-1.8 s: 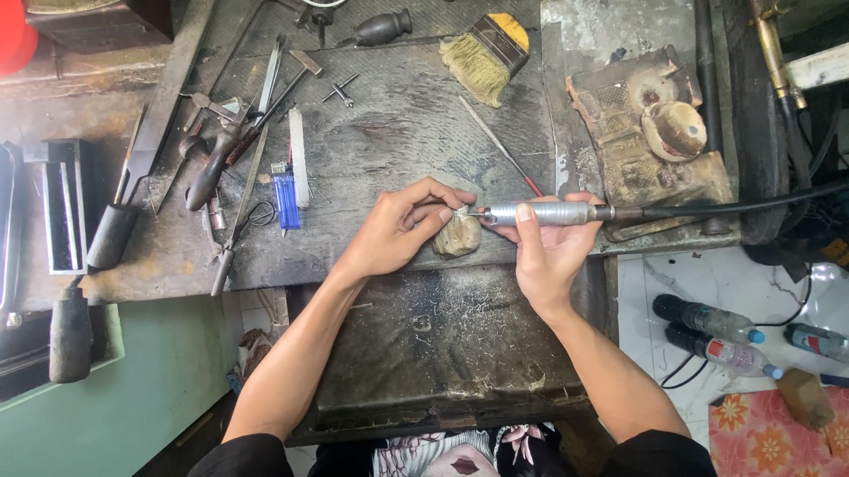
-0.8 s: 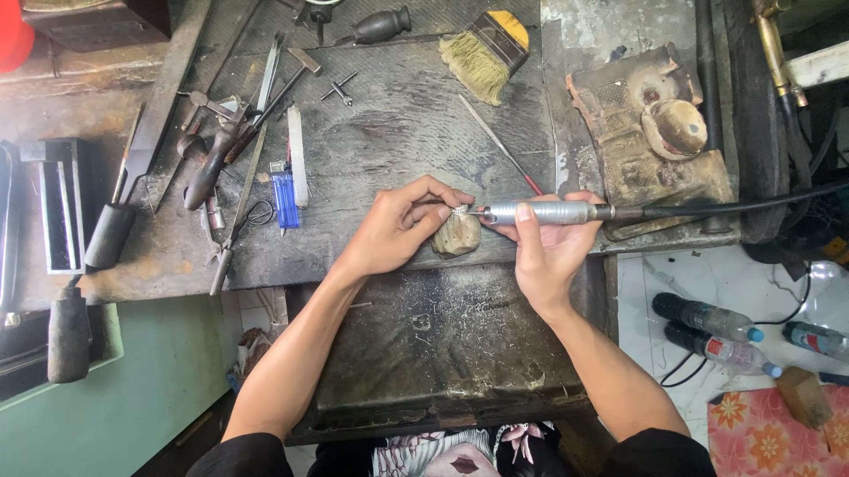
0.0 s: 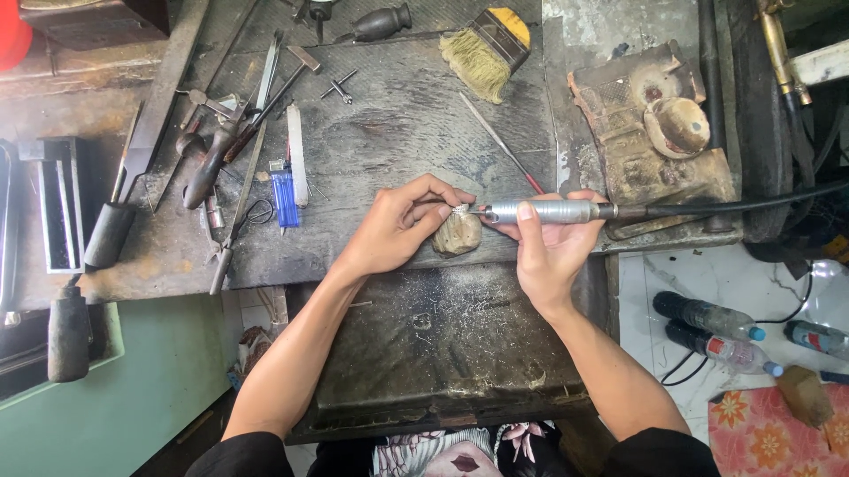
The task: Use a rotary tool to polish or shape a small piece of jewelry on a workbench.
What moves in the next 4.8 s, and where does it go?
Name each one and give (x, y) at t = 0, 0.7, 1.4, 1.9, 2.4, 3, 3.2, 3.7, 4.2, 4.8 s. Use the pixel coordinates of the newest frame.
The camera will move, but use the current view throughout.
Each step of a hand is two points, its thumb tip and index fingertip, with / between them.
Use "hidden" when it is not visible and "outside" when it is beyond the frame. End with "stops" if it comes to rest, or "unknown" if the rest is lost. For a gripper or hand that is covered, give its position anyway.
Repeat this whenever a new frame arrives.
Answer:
small silver ring: (463, 209) (462, 209) (462, 209) (463, 209) (462, 208) (454, 197) (448, 199) (455, 210) (461, 212) (466, 211)
left hand: (444, 209)/(457, 204) (444, 209)/(456, 205) (444, 210)/(457, 204) (444, 209)/(456, 203) (444, 207)/(456, 202) (447, 208)/(458, 180) (447, 208)/(454, 186) (459, 222)/(448, 212) (460, 224)/(454, 210) (456, 213)/(466, 205)

